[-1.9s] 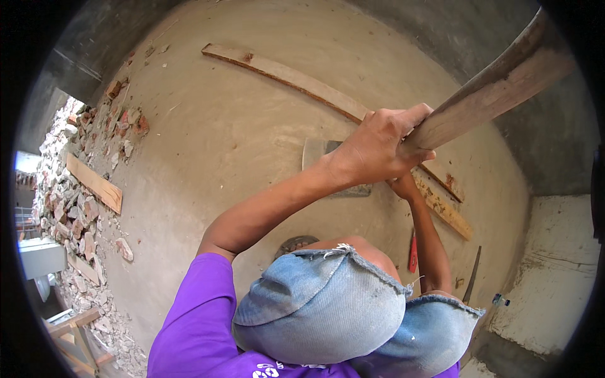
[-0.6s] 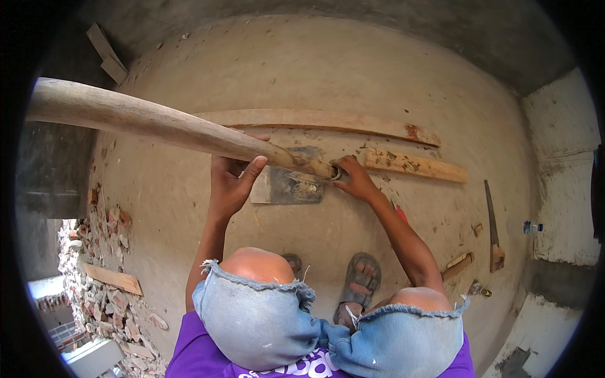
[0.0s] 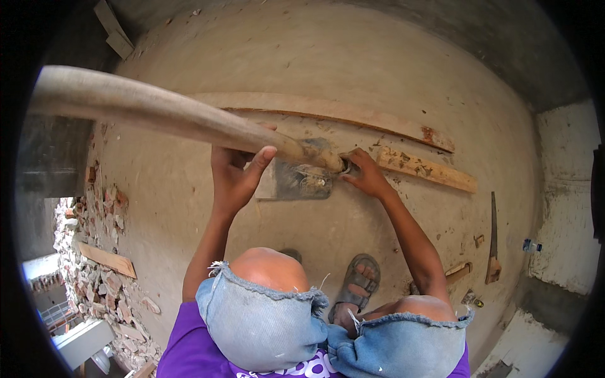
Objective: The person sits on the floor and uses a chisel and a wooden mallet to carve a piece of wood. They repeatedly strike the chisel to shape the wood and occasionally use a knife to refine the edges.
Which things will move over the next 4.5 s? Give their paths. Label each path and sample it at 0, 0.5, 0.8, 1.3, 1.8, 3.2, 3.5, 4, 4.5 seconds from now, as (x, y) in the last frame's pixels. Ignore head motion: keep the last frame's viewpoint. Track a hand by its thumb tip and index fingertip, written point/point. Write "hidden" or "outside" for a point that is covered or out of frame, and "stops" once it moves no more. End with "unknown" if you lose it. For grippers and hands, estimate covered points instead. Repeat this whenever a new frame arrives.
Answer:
hoe with long wooden handle and metal blade: (232, 131) (260, 135) (284, 115) (263, 133) (241, 141) (244, 109) (302, 119) (295, 124) (293, 135)
left hand: (272, 149)/(250, 123) (285, 156)/(261, 129) (289, 147)/(260, 117) (293, 157)/(287, 137) (285, 157)/(282, 140) (235, 85)/(242, 76) (298, 82)/(300, 73) (319, 78)/(309, 82) (310, 82)/(301, 85)
right hand: (341, 178)/(342, 154) (341, 176)/(341, 155) (344, 174)/(344, 154) (332, 173)/(338, 150) (327, 168)/(337, 149) (321, 211)/(332, 191) (321, 222)/(324, 200) (315, 221)/(316, 193) (314, 222)/(317, 195)

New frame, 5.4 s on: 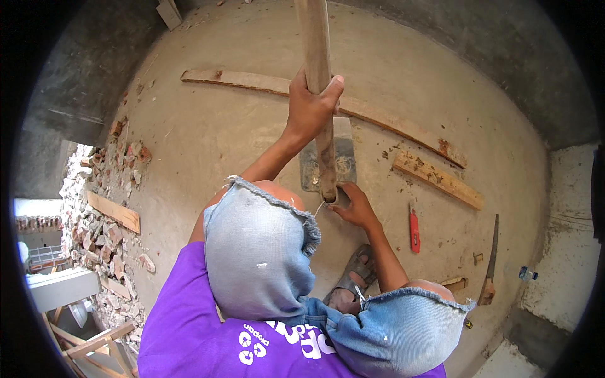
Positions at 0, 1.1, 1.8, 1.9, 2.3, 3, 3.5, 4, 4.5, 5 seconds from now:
hoe with long wooden handle and metal blade: (324, 132) (314, 128) (309, 136) (309, 136) (308, 131) (253, 98) (201, 101) (231, 96) stops
left hand: (338, 77)/(328, 81) (329, 81)/(321, 83) (323, 82)/(316, 85) (323, 82)/(316, 85) (324, 79)/(315, 83) (263, 85)/(247, 84) (268, 113)/(253, 107) (300, 124)/(286, 111) (298, 182)/(289, 170) (293, 226)/(295, 220)

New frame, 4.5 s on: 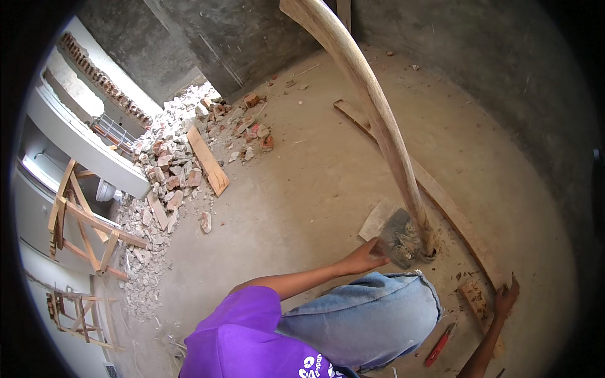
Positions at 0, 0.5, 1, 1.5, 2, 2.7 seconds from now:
long thin wooden plank with bark edge: (437, 194) (437, 194) (456, 221) (460, 212) (468, 225) (468, 225)
left hand: (388, 260)/(385, 246) (359, 289)/(361, 284) (346, 279)/(345, 276) (347, 286)/(344, 284) (361, 290)/(357, 290) (482, 277)/(498, 267)
right hand: (503, 288)/(513, 275) (474, 290)/(484, 281) (491, 291)/(504, 286) (501, 291)/(504, 286) (517, 326)/(517, 331) (501, 375)/(508, 372)

